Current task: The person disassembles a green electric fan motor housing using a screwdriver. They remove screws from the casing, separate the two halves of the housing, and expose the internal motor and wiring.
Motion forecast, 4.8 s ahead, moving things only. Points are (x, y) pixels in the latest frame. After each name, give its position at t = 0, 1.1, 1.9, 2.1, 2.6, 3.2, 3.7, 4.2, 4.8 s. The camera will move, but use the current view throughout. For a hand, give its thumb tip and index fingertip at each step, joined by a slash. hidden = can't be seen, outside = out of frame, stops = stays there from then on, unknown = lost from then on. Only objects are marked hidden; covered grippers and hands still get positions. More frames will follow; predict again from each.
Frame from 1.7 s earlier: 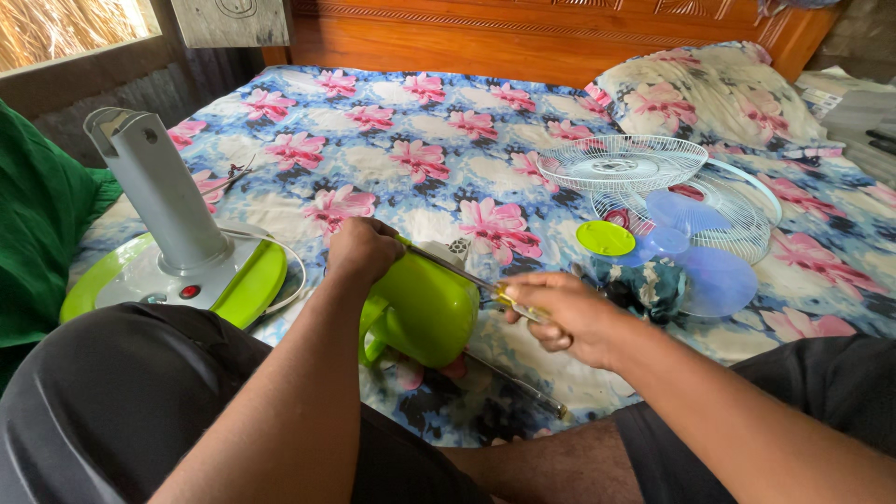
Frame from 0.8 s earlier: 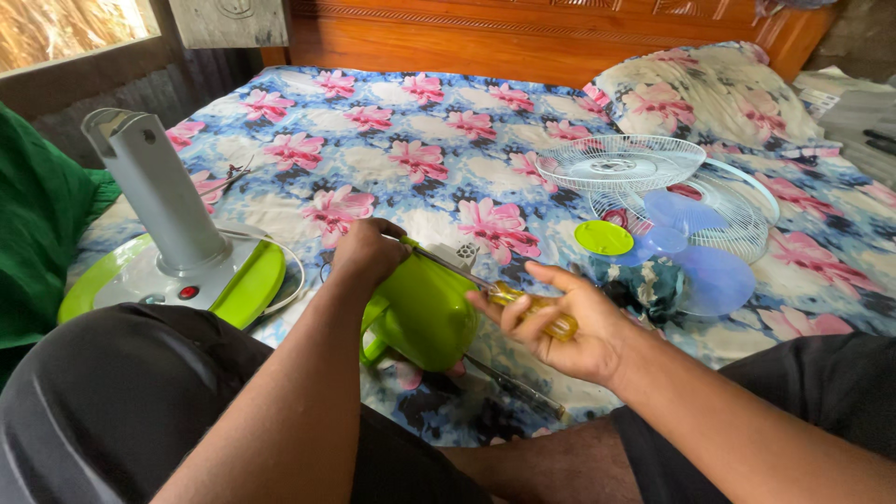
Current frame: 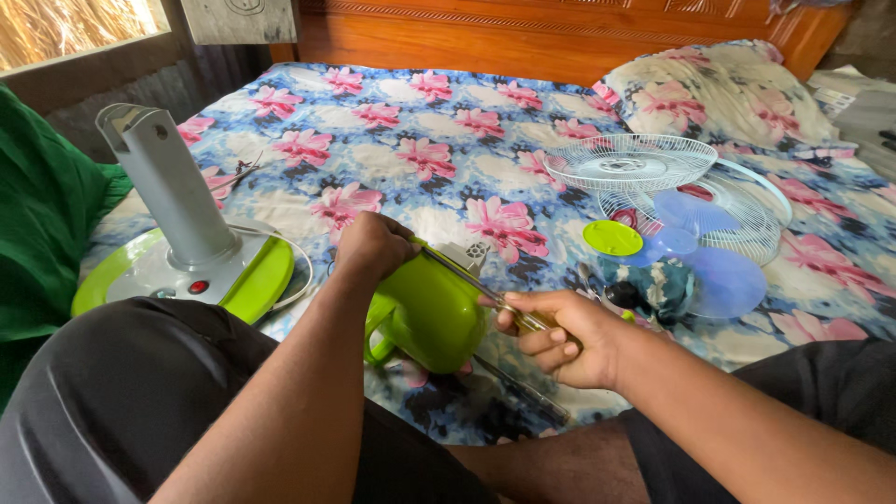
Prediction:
yellow-handled screwdriver: (501, 302) (494, 291) (502, 281) (499, 287) (498, 290) (501, 295) (502, 289) (504, 291) (498, 283)
right hand: (509, 295)/(488, 304) (511, 299)/(501, 291) (549, 277)/(517, 303) (535, 299)/(515, 308) (532, 288)/(522, 316) (523, 299)/(516, 299) (517, 307)/(501, 293) (517, 300)/(511, 286) (529, 301)/(515, 273)

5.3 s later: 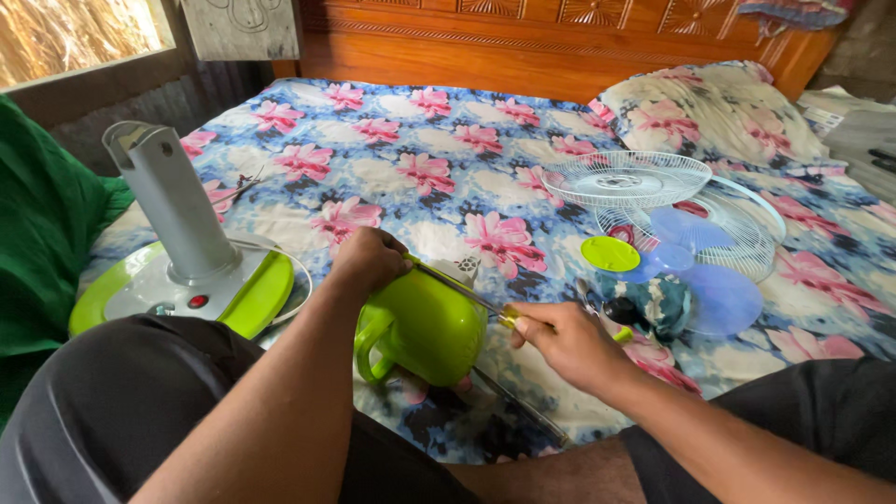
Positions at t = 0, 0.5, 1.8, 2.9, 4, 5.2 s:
yellow-handled screwdriver: (498, 312) (495, 316) (501, 312) (508, 311) (514, 302) (513, 310)
left hand: (407, 268)/(400, 257) (412, 268)/(403, 258) (406, 272)/(425, 266) stops
right hand: (517, 320)/(517, 323) (521, 320)/(497, 337) (525, 308)/(505, 325) (534, 314)/(513, 328) (553, 291)/(529, 308) (517, 331)/(508, 298)

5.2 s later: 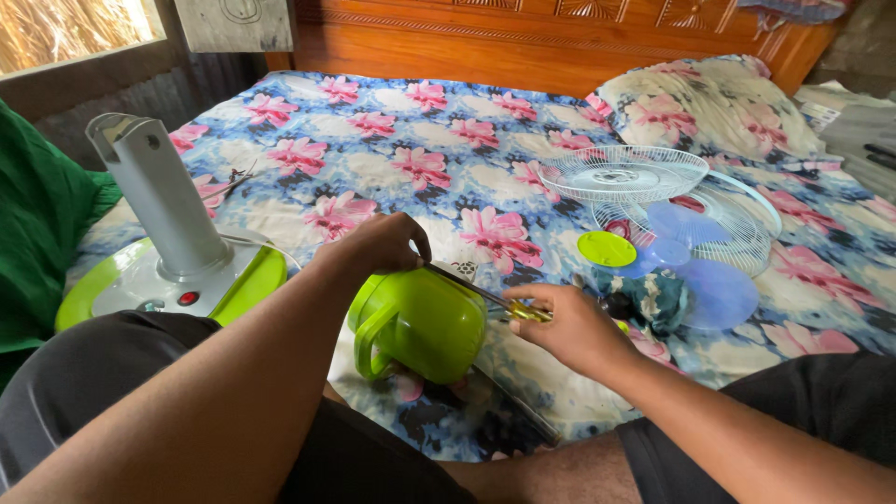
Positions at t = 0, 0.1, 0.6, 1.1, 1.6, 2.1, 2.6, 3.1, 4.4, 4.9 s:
green fan motor housing: (419, 323) (420, 323) (422, 323) (422, 323) (428, 331) (435, 335) stops
yellow-handled screwdriver: (507, 305) (507, 304) (572, 307) (565, 375) stops
slim clear-handled screwdriver: (517, 402) (517, 402) (517, 402) (508, 395) (537, 297) (498, 307) (496, 305) (499, 300) (496, 301) (504, 299)
left hand: (415, 267)/(425, 259) (417, 267)/(425, 259) (422, 264)/(422, 257) (427, 267)/(420, 255) (421, 270)/(436, 264) (432, 276)/(447, 271) (427, 278)/(443, 274) (428, 278)/(444, 274) (436, 281)/(446, 274) (438, 282)/(445, 273)
right hand: (512, 327)/(502, 293) (519, 323)/(507, 296) (577, 328)/(571, 305) (514, 412)/(532, 393) (540, 305)/(541, 317) (496, 310)/(503, 319) (490, 304)/(496, 312) (490, 286)/(500, 298) (492, 305)/(477, 295) (528, 278)/(498, 299)

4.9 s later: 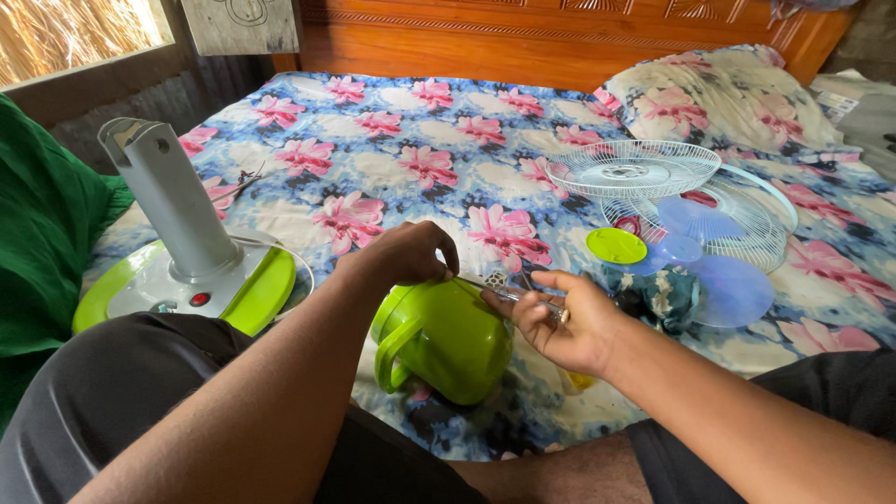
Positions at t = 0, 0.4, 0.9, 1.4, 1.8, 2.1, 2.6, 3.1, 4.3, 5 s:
right hand: (537, 276)/(507, 296) (533, 282)/(532, 307) (524, 301)/(507, 325) (520, 290)/(521, 305) (516, 304)/(519, 312) (518, 317)/(527, 304) (516, 303)/(518, 316) (511, 311)/(528, 309) (512, 299)/(521, 319) (507, 308)/(516, 311)

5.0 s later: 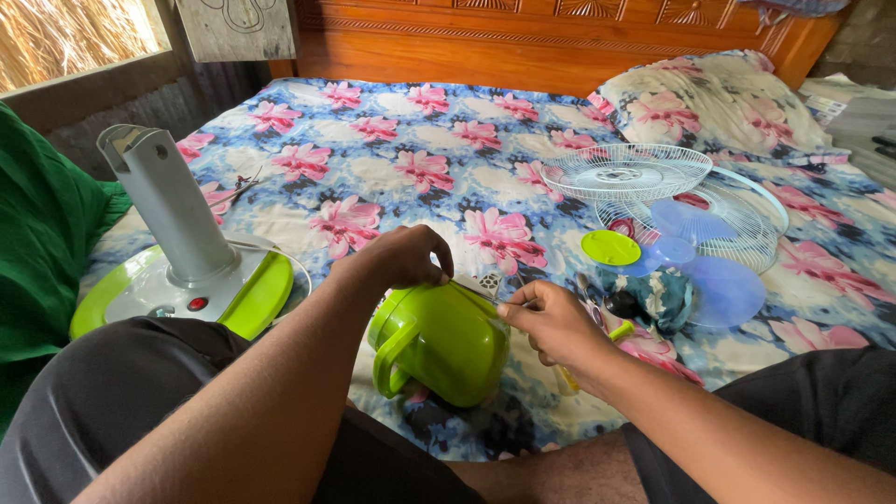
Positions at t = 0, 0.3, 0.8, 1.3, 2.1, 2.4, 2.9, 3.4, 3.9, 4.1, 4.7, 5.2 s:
right hand: (502, 311)/(511, 313) (516, 296)/(520, 317) (500, 317)/(517, 305) (515, 312)/(518, 332) (525, 301)/(525, 314) (535, 311)/(534, 328) (528, 309)/(531, 315) (524, 320)/(524, 311) (522, 321)/(527, 303) (522, 307)/(521, 306) (504, 323)/(514, 303) (511, 316)/(513, 329)

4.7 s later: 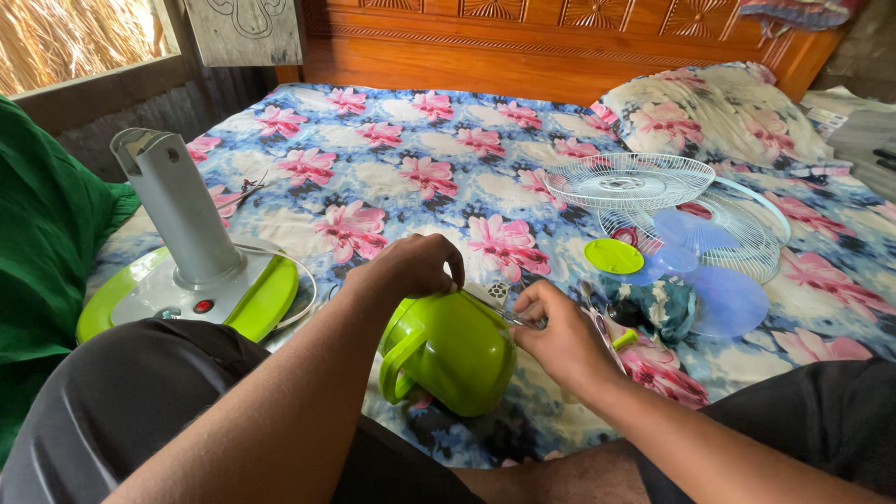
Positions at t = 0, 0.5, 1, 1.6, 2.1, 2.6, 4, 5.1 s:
green fan motor housing: (447, 349) (448, 349) (448, 350) (448, 349) (448, 348) (449, 347) (454, 343) (454, 331)
slim clear-handled screwdriver: (514, 319) (511, 321) (514, 319) (514, 318) (515, 314) (527, 308) hidden (555, 327)
left hand: (449, 295)/(458, 284) (450, 296)/(459, 285) (450, 295)/(458, 285) (451, 295)/(459, 284) (451, 294)/(458, 283) (453, 296)/(457, 284) (469, 270)/(465, 252) (455, 222)/(452, 249)
right hand: (508, 330)/(518, 309) (515, 322)/(517, 336) (519, 328)/(528, 321) (518, 311)/(531, 334) (517, 325)/(524, 316) (535, 323)/(545, 301) (607, 327)/(612, 332) (494, 321)/(471, 344)

